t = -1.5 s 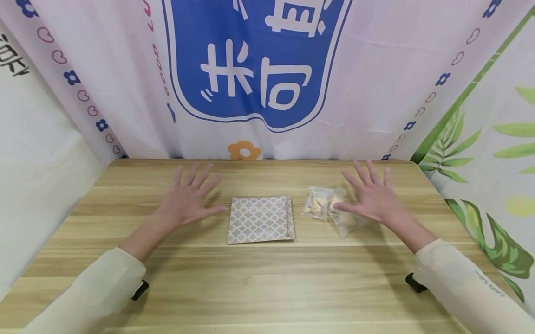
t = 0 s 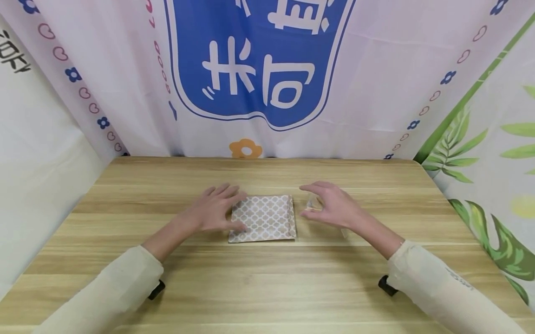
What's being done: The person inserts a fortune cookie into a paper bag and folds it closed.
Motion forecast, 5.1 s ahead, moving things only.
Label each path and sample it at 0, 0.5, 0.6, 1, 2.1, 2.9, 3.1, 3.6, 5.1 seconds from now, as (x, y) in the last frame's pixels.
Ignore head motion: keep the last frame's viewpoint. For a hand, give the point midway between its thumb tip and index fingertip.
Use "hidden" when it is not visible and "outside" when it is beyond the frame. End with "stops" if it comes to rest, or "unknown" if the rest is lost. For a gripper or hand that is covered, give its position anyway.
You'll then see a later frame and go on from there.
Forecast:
left hand: (239, 209) (245, 214) (246, 215) (250, 217) (247, 218) (246, 218) unknown
right hand: (293, 200) (282, 209) (281, 211) (278, 211) (284, 211) (280, 213) (280, 213) stops

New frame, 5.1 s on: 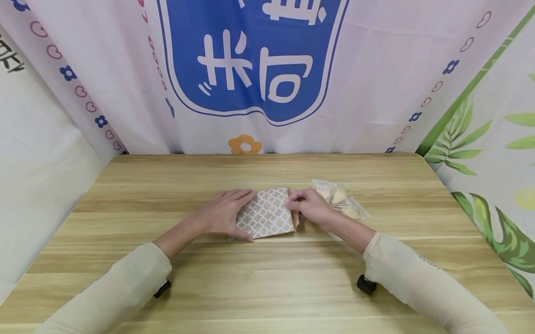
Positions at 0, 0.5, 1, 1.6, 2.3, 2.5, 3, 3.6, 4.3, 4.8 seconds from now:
left hand: (247, 214) (247, 212) (248, 211) (259, 210) (256, 209) (254, 209) (251, 210) (248, 209) stops

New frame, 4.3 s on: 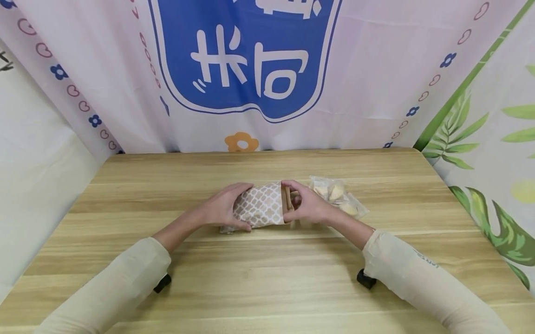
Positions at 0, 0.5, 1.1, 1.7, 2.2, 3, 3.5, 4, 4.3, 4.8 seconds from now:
right hand: (275, 200) (274, 200) (278, 195) (300, 181) (315, 174) (328, 182) (329, 184) stops

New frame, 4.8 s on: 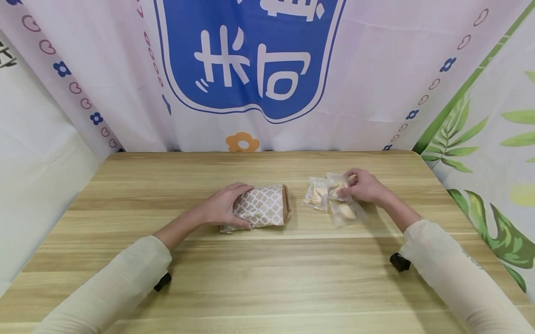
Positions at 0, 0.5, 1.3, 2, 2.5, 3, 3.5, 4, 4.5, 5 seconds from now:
fortune cookie in clear wrapper: (339, 187) (341, 185) (350, 174) (351, 169) (345, 167) (338, 168) (327, 173) (320, 178) (314, 187) (307, 194)
right hand: (333, 185) (337, 184) (346, 175) (348, 166) (342, 165) (334, 168) (323, 171) (316, 176) (308, 183) (301, 190)

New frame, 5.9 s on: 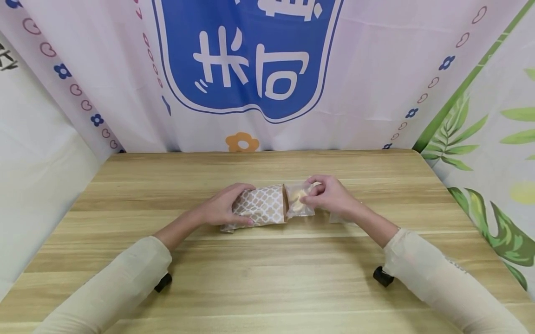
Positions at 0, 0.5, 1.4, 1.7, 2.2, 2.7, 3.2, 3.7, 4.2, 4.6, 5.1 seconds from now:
fortune cookie in clear wrapper: (299, 199) (300, 202) (295, 202) (292, 202) (289, 205) (287, 205) (287, 208) (287, 207) (287, 205) (289, 206) hidden
right hand: (296, 195) (296, 198) (290, 197) (285, 197) (283, 203) (285, 205) (283, 207) (285, 207) (286, 201) (289, 203) (278, 203)

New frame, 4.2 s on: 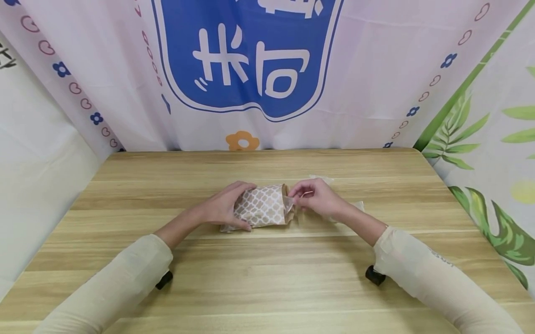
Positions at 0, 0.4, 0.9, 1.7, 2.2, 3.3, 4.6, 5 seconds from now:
right hand: (286, 200) (289, 203) (278, 202) (277, 202) (279, 203) (281, 197) (312, 179) (314, 181)

